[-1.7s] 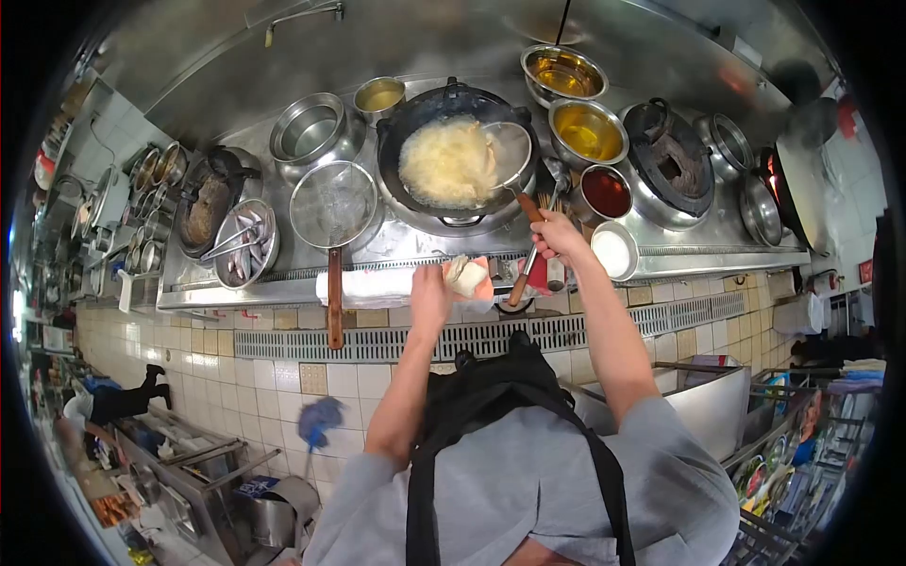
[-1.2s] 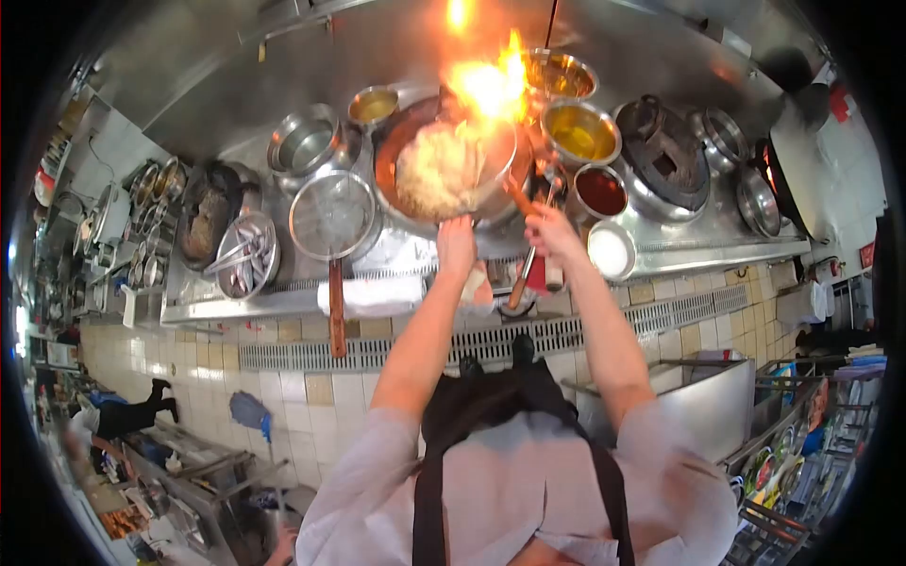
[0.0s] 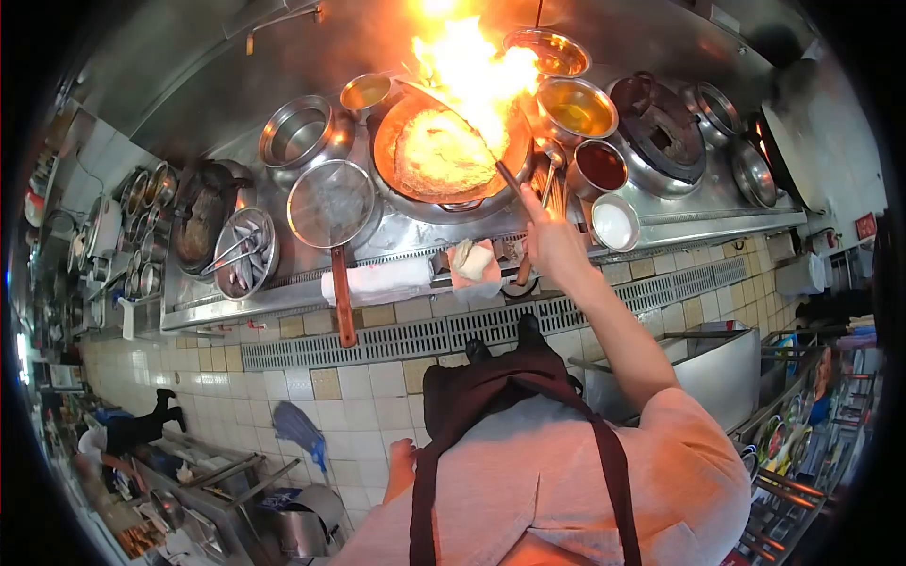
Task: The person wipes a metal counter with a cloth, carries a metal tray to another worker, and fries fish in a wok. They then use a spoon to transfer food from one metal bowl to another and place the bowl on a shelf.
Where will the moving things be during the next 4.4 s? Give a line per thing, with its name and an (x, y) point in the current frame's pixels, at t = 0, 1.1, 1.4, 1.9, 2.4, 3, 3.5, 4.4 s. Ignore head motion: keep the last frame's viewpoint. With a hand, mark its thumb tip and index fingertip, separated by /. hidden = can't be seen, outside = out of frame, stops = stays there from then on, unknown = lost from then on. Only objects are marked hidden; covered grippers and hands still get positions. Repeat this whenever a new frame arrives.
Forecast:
wooden-handled mesh skimmer: (456, 120) (465, 95) (474, 124) (502, 98) (492, 133) (458, 140) (502, 131) (503, 126)
left hand: (406, 435)/(409, 434) (409, 427)/(409, 427) (405, 414)/(405, 415) (404, 401)/(404, 400) (416, 429)/(417, 428) (409, 413)/(410, 412) (423, 430)/(423, 429) (409, 422)/(411, 420)
right hand: (534, 233)/(530, 192) (532, 178)/(529, 148) (540, 199)/(538, 171) (572, 177)/(569, 149) (562, 183)/(552, 175) (531, 197)/(526, 193) (562, 205)/(555, 192) (541, 149)/(527, 128)

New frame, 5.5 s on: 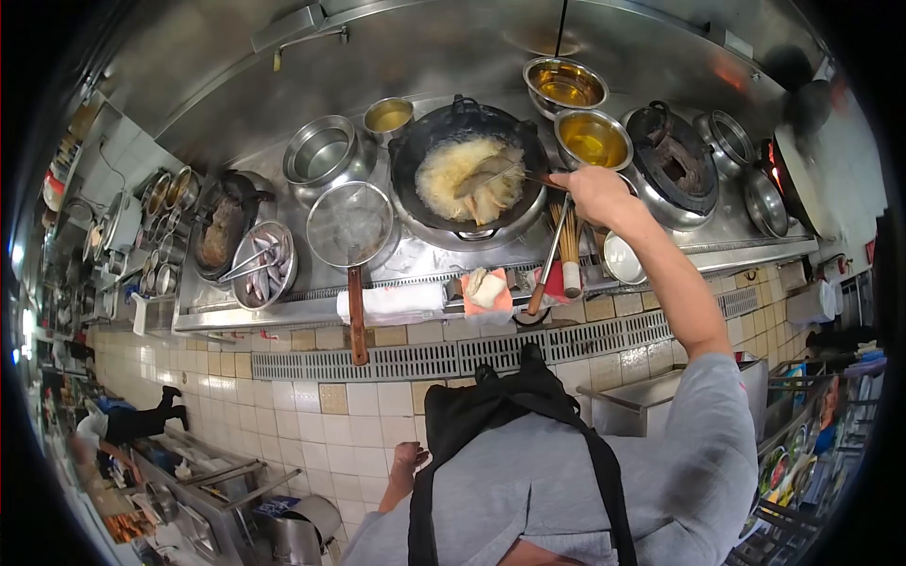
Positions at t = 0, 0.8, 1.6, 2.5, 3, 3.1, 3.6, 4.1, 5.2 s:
wooden-handled mesh skimmer: (490, 174) (527, 208) (506, 148) (466, 134) (500, 135) (509, 123) (507, 156) (491, 152) (493, 136)
large wooden-handled mesh strainer: (350, 226) (350, 226) (350, 226) (350, 226) (350, 226) (350, 226) (350, 226) (343, 208) (451, 150)
left hand: (417, 442)/(418, 440) (415, 426)/(415, 427) (416, 434)/(418, 433) (416, 425)/(417, 425) (422, 434)/(424, 435) (422, 435)/(424, 436) (334, 335)/(352, 342) (351, 321)/(353, 318) (468, 232)/(469, 230)
right hand: (585, 193)/(557, 177) (559, 238)/(541, 211) (582, 206)/(575, 186) (544, 200)/(536, 174) (573, 152)/(563, 143) (582, 149)/(572, 137) (587, 187)/(581, 185) (562, 202)/(560, 202) (533, 243)/(540, 218)

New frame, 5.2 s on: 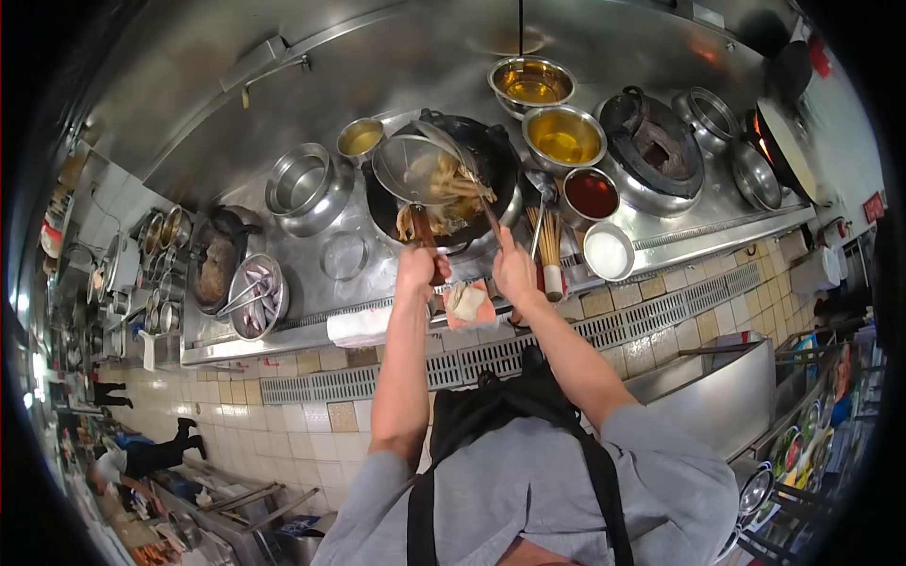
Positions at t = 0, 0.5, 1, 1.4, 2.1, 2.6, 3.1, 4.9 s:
wooden-handled mesh skimmer: (450, 151) (486, 150) (458, 149) (445, 161) (434, 170) (437, 162) (414, 164) (353, 262)
large wooden-handled mesh strainer: (412, 170) (424, 155) (354, 142) (302, 233) (331, 245) (334, 256) stops
left hand: (434, 251)/(435, 249) (416, 259)/(417, 257) (364, 274)/(360, 267) (338, 328)/(338, 324) (353, 337)/(355, 336) (346, 383)/(359, 380) (419, 463)/(422, 463) (432, 403)/(430, 406)
right hand: (502, 253)/(507, 227) (525, 254)/(531, 231) (528, 223)/(525, 197) (550, 234)/(541, 207) (511, 262)/(507, 237) (529, 211)/(514, 185) (522, 246)/(514, 217) (398, 348)/(408, 353)

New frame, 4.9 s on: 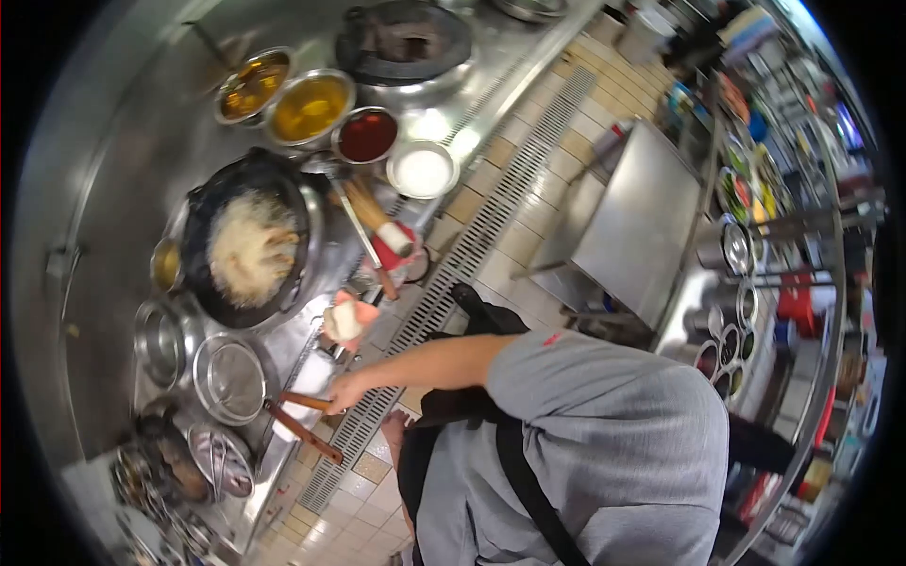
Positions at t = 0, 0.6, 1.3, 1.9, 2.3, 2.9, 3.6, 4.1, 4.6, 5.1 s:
nested shallow steel bowls: (735, 248) (735, 248) (735, 248) (735, 248) (734, 248) (745, 224) (630, 234) (636, 218) stops
small steel pot: hidden hidden hidden hidden hidden (740, 254) (737, 242) (650, 266) stops
left hand: (403, 413)/(404, 416) (409, 327)/(409, 331) (543, 252)/(538, 251) (674, 198)/(673, 194) (731, 236)/(731, 220) (735, 213)/(731, 210) (622, 224)/(615, 220) (628, 209)/(622, 204) stops
right hand: (329, 409)/(341, 403) (565, 310)/(563, 318) (590, 352)/(583, 352) (541, 369)/(536, 369) (591, 359)/(589, 356) (731, 286)/(729, 282) (754, 251)/(753, 249) (679, 275)/(674, 278) (741, 288)/(742, 294) (759, 290)/(760, 291)

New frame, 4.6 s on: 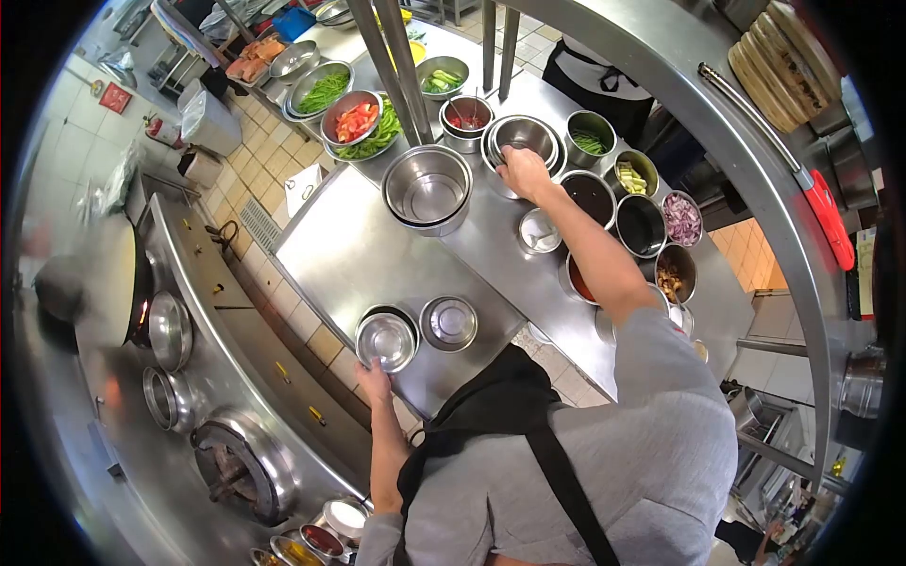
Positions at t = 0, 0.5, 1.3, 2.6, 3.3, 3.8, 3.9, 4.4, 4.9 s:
nested shallow steel bowls: (386, 340) (387, 338) (387, 338) (388, 340) (356, 308) (423, 183) stops
small steel pot: (449, 323) (449, 323) (449, 323) (449, 323) (449, 323) (454, 306) (478, 267) (514, 157) (517, 151)
small steel pot: (522, 143) (514, 150) (511, 159) (510, 167) (512, 170) (512, 170) (512, 170) hidden hidden
left hand: (375, 357)/(371, 358) (376, 353)/(371, 354) (377, 353)/(372, 353) (377, 355)/(371, 350) (354, 329)/(344, 325) (391, 190)/(380, 193) (394, 188)/(384, 196) (399, 245)/(394, 247) (476, 161)/(466, 151)
right hand: (498, 170)/(509, 163) (507, 158)/(509, 155) (500, 186)/(498, 178) (537, 154)/(534, 145) (459, 254)/(457, 245) (485, 293)/(488, 288) (519, 265)/(522, 260) (556, 164)/(555, 164) (549, 153)/(554, 154)

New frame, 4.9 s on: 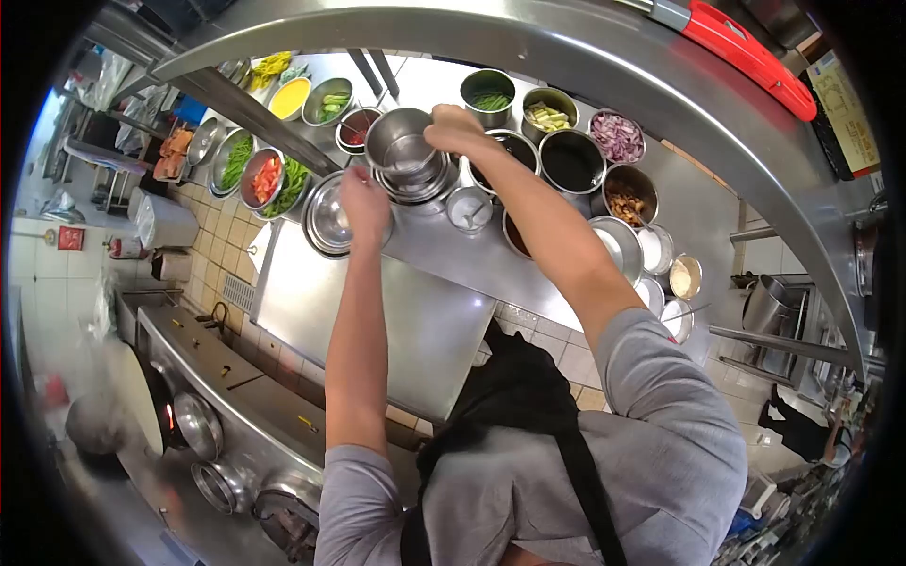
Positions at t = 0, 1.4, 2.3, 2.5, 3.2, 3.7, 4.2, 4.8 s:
small steel pot: (405, 146) (411, 341) (366, 332) stops
small steel pot: hidden hidden (446, 352) (428, 345) stops
steel pot of brown food: (627, 195) (627, 195) (638, 199) (637, 210) (434, 397) (411, 403) (397, 396) (404, 388)
metal spoon: hidden hidden (661, 217) (669, 225) (452, 428) (420, 420) (404, 401) (416, 385)
left hand: (372, 174)/(360, 168) (392, 345)/(381, 329) (437, 362)/(427, 359) (422, 371)/(401, 375) (389, 431)/(407, 394) (369, 434)/(387, 398) (362, 427)/(379, 395) (369, 412)/(382, 387)
right hand: (430, 135)/(440, 132) (554, 241)/(551, 234) (672, 204)/(672, 200) (679, 211)/(681, 203) (459, 429)/(475, 409) (429, 415)/(420, 408) (424, 399)/(419, 392) (426, 381)/(420, 376)

